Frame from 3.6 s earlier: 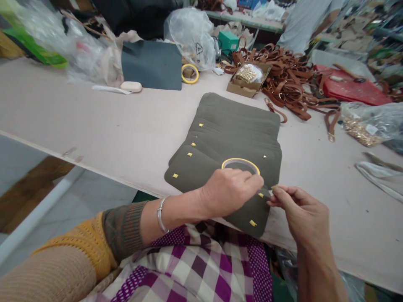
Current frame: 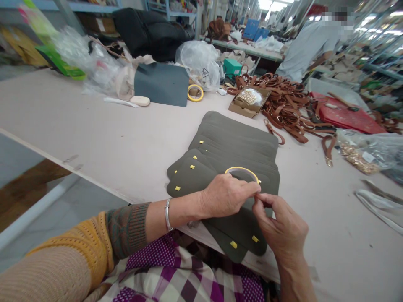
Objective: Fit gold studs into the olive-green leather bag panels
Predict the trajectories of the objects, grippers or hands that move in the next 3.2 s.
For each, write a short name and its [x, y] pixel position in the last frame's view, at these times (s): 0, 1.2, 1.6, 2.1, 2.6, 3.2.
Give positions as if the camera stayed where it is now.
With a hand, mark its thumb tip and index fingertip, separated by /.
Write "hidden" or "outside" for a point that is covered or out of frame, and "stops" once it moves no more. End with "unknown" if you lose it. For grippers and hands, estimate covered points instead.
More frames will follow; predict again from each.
yellow tape roll: [242, 178] [234, 176] [234, 175] [239, 171] [247, 182] [243, 176]
left hand: [250, 195]/[254, 192] [247, 192]/[243, 194] [248, 188]/[247, 187] [250, 184]/[255, 182] [259, 199]/[267, 189] [256, 192]/[255, 193]
right hand: [261, 199]/[257, 199] [261, 181]/[266, 179] [258, 181]/[257, 182] [266, 197]/[265, 196] [264, 200]/[259, 198] [277, 195]/[276, 196]

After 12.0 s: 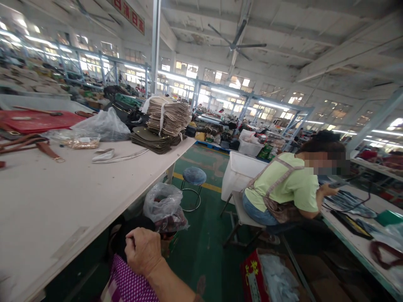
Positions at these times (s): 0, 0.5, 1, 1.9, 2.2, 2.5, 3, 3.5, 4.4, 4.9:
right hand: [129, 242]/[127, 238] [122, 250]/[122, 244] [100, 257]/[100, 254] outside outside outside outside outside/[10, 257] outside outside

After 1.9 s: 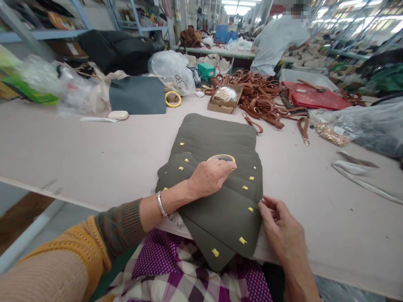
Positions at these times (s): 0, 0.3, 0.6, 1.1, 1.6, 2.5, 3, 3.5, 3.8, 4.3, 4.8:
yellow tape roll: [222, 163] [219, 157] [217, 154] [217, 155] [231, 170] [233, 175] [230, 180] [228, 173] [226, 172] stops
fanned bunch of olive-green leather panels: [215, 211] [215, 209] [214, 209] [216, 228] [211, 230] stops
small piece of yellow tape: [251, 178] [251, 178] [251, 178] [259, 200] [258, 216] [258, 216] [258, 216] [258, 216] [258, 216] [258, 216] hidden
small piece of yellow tape: hidden hidden hidden hidden hidden hidden hidden [265, 194] [257, 195] [255, 194] hidden
left hand: [230, 171]/[235, 168] [228, 168]/[232, 166] [225, 166]/[230, 162] [227, 167]/[231, 164] [238, 181]/[247, 172] [240, 193]/[244, 190] [240, 192]/[236, 195] [237, 187]/[238, 189] [235, 186]/[236, 186] [235, 186]/[236, 186] [235, 181]/[236, 182]
right hand: [262, 204]/[263, 199] [259, 205]/[262, 199] [258, 203]/[262, 196] [253, 242]/[260, 217] [278, 228]/[279, 219] [248, 195]/[243, 192] [250, 196]/[244, 194] [264, 193]/[264, 195] [257, 194]/[259, 199] [256, 193]/[260, 190] [254, 194]/[254, 196]

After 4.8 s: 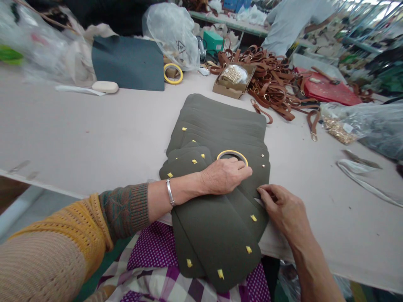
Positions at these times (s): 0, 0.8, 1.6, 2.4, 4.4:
yellow tape roll: [232, 161] [241, 167] [238, 166] [233, 163] [241, 165]
small piece of yellow tape: hidden hidden [268, 180] [263, 176] [272, 206]
left hand: [243, 175]/[242, 176] [254, 184]/[265, 171] [252, 180]/[248, 181] [240, 177]/[240, 179] [268, 186]/[260, 183]
right hand: [260, 189]/[258, 191] [259, 186]/[253, 181] [267, 178]/[267, 181] [267, 176]/[267, 176] [295, 184]/[287, 179]

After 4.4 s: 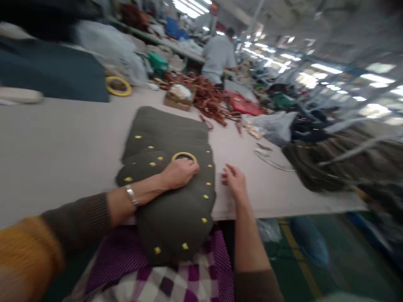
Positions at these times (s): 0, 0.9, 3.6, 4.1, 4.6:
yellow tape roll: [184, 160] [173, 159] [177, 156] stops
fanned bunch of olive-green leather panels: [173, 210] [169, 210] [153, 203] stops
left hand: [204, 171]/[200, 171] [185, 167]/[185, 168] [189, 166]/[191, 154] unknown
right hand: [220, 165]/[217, 164] [207, 166]/[212, 162] [190, 167]/[189, 164] unknown

